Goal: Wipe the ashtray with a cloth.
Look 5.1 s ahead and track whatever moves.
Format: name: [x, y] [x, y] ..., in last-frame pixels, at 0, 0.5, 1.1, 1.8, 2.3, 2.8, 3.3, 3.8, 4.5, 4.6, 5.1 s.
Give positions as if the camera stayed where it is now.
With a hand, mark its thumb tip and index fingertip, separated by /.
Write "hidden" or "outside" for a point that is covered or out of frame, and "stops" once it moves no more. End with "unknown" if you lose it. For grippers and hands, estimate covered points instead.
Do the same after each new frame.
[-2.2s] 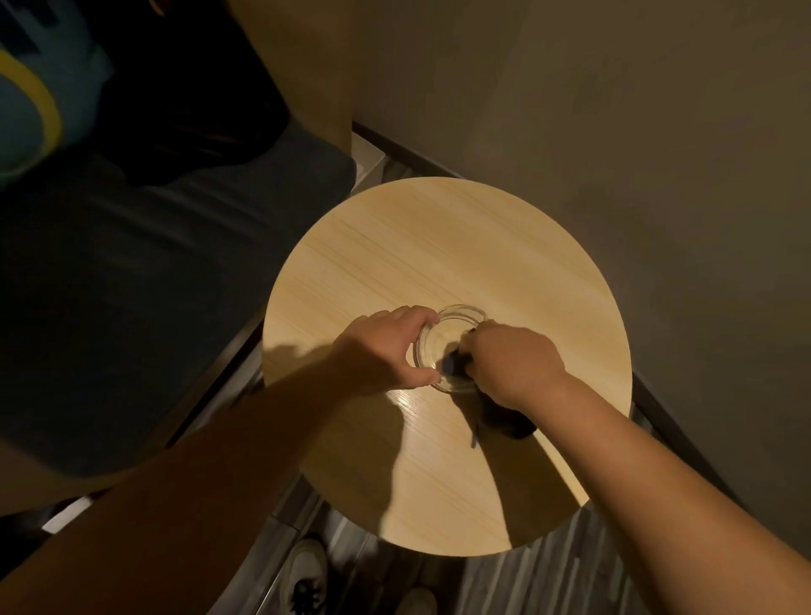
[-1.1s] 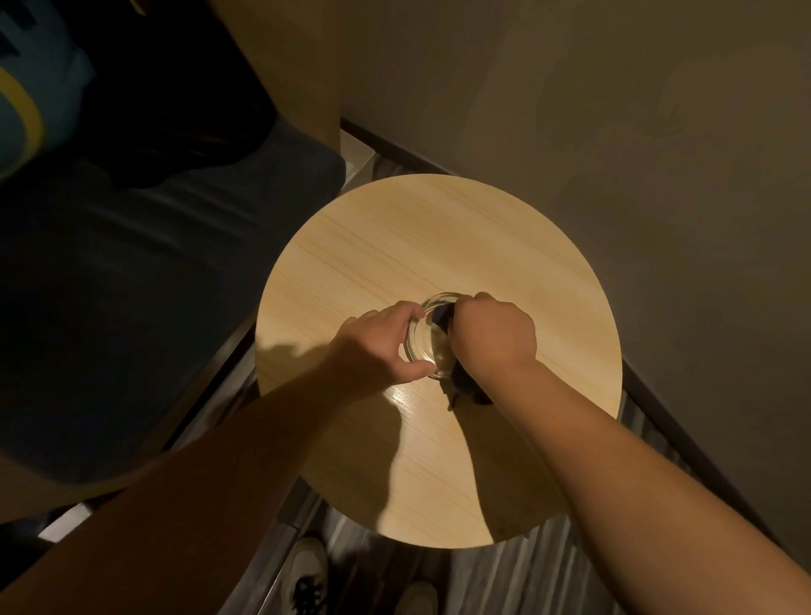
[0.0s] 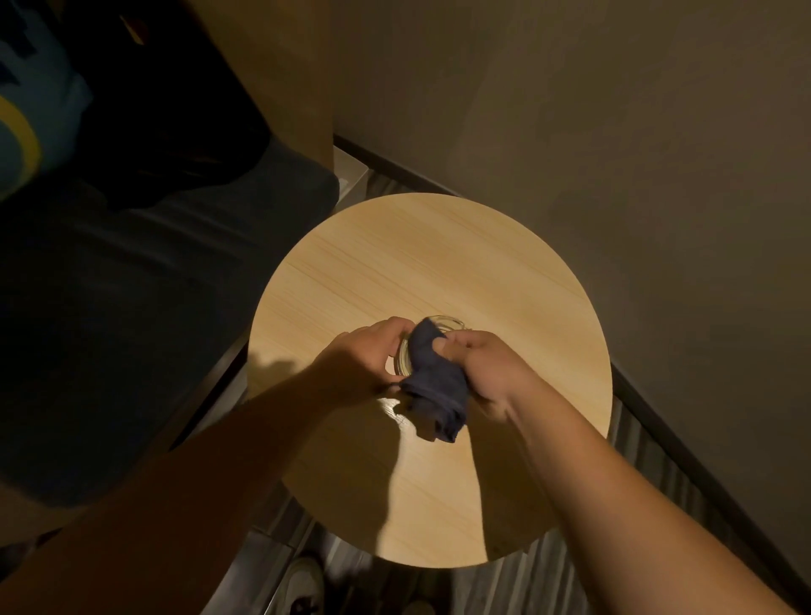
round glass ashtray: [437, 351] [435, 358] [435, 340] [426, 364] [424, 356] [420, 355] [416, 366] [405, 364] [406, 372] stops
dark blue cloth: [435, 379] [533, 375] [484, 381] [478, 386] [484, 376] [472, 380] [477, 375] [458, 383] [433, 336] [443, 347] [512, 377]
left hand: [419, 381]/[416, 341] [406, 361]/[404, 313] [390, 346]/[394, 332] [387, 373]/[386, 370] [392, 341]/[394, 324] [386, 351]/[380, 356] [397, 337]/[394, 329] [378, 368]/[367, 368] [377, 353]/[374, 340] [373, 349]/[372, 340] [480, 351]/[495, 286]
right hand: [434, 343]/[427, 356] [536, 355]/[530, 364] [480, 331]/[483, 358] [465, 336]/[469, 361] [455, 329]/[474, 350] [452, 332]/[463, 349] [435, 332]/[454, 350] [436, 335]/[451, 357] [411, 328]/[423, 340] [421, 322]/[422, 331] [502, 355]/[496, 336]

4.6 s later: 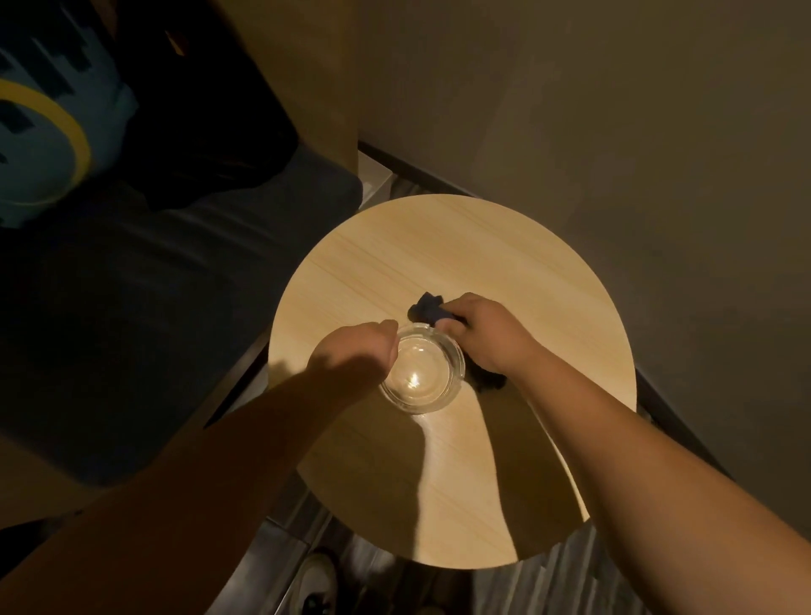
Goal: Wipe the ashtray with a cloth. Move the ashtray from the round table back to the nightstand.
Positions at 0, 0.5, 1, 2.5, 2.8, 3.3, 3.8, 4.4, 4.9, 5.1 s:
round glass ashtray: [422, 369] [417, 365] [417, 365] [417, 365] [417, 365] [386, 366] outside hidden hidden hidden
dark blue cloth: [459, 345] [527, 375] [605, 420] [504, 475] [504, 475] [504, 475] [504, 475] hidden hidden hidden
left hand: [390, 346]/[389, 337] [494, 348]/[512, 283] [573, 380]/[579, 370] [401, 417]/[378, 401] [375, 405]/[336, 318] [382, 395]/[355, 319] [168, 588]/[39, 471] unknown
right hand: [438, 320]/[438, 329] [517, 354]/[512, 335] [600, 432]/[594, 400] [480, 399]/[505, 403] [411, 421]/[444, 327] [391, 407]/[427, 315] [181, 604]/[177, 412] unknown

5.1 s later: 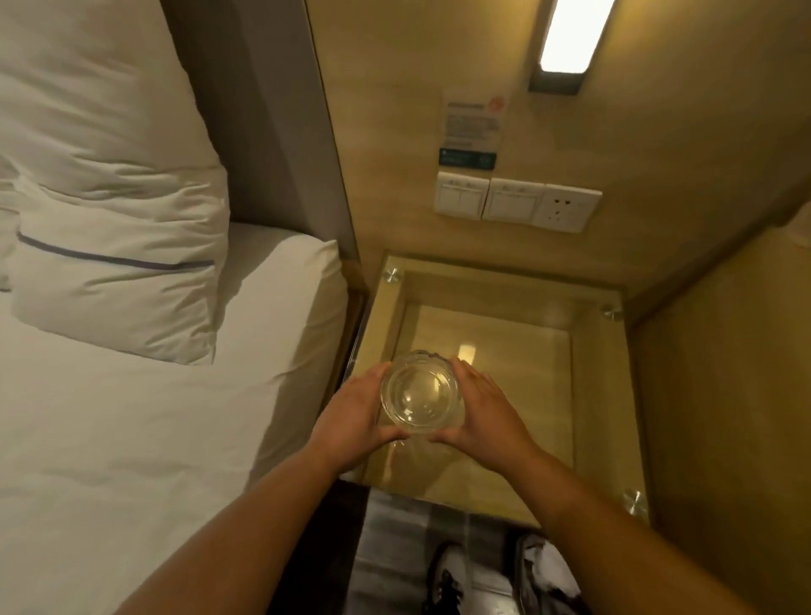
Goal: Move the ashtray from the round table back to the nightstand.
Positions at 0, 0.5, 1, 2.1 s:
round glass ashtray: [419, 392] [409, 284] [403, 265] [403, 264]
left hand: [419, 433]/[401, 361] [408, 311]/[393, 265] [399, 288]/[389, 248] [397, 289]/[383, 243]
right hand: [422, 437]/[449, 352] [415, 320]/[431, 264] [405, 298]/[426, 248] [407, 295]/[428, 245]

